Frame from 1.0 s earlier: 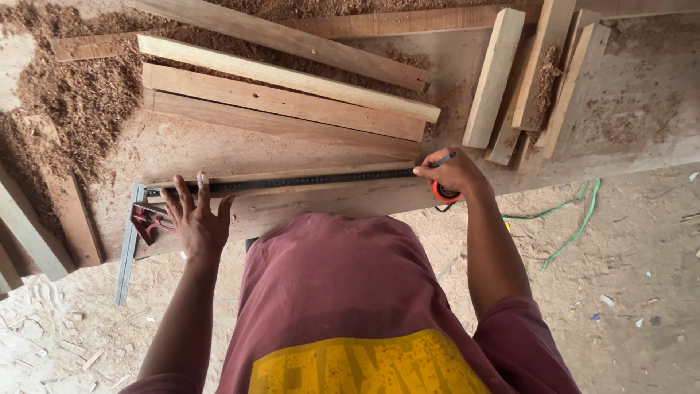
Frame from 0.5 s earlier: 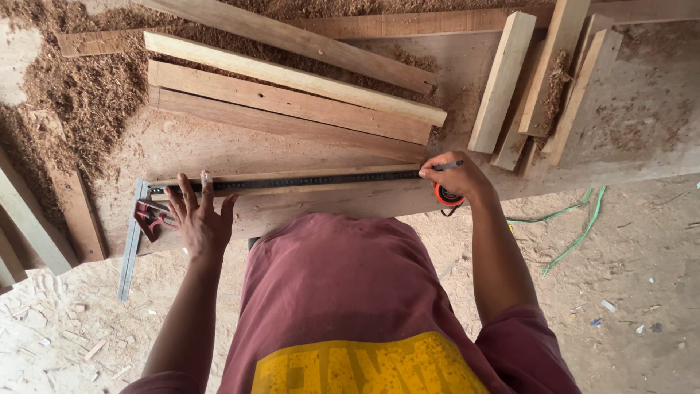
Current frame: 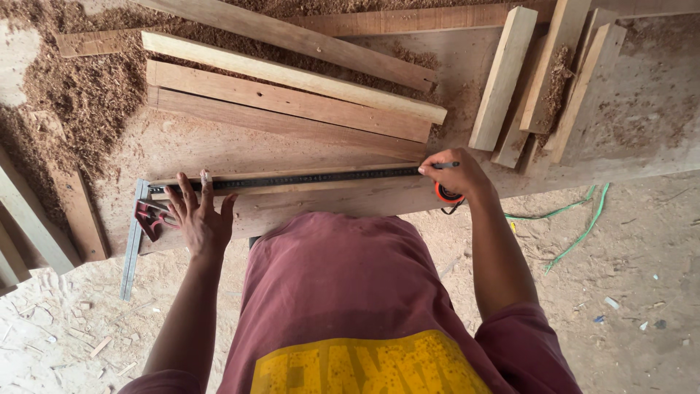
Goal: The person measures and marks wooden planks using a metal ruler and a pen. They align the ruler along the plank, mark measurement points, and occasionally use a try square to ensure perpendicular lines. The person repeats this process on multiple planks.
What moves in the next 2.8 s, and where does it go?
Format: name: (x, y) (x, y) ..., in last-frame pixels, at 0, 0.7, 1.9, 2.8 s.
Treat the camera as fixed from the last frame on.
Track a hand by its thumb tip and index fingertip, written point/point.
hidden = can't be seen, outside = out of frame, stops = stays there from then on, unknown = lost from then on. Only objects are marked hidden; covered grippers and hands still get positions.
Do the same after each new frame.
grey and black pen: (442, 165) (435, 167) (382, 155) (371, 156)
left hand: (238, 196)/(207, 172) (283, 180)/(263, 154) (400, 170)/(393, 155) (395, 170)/(387, 159)

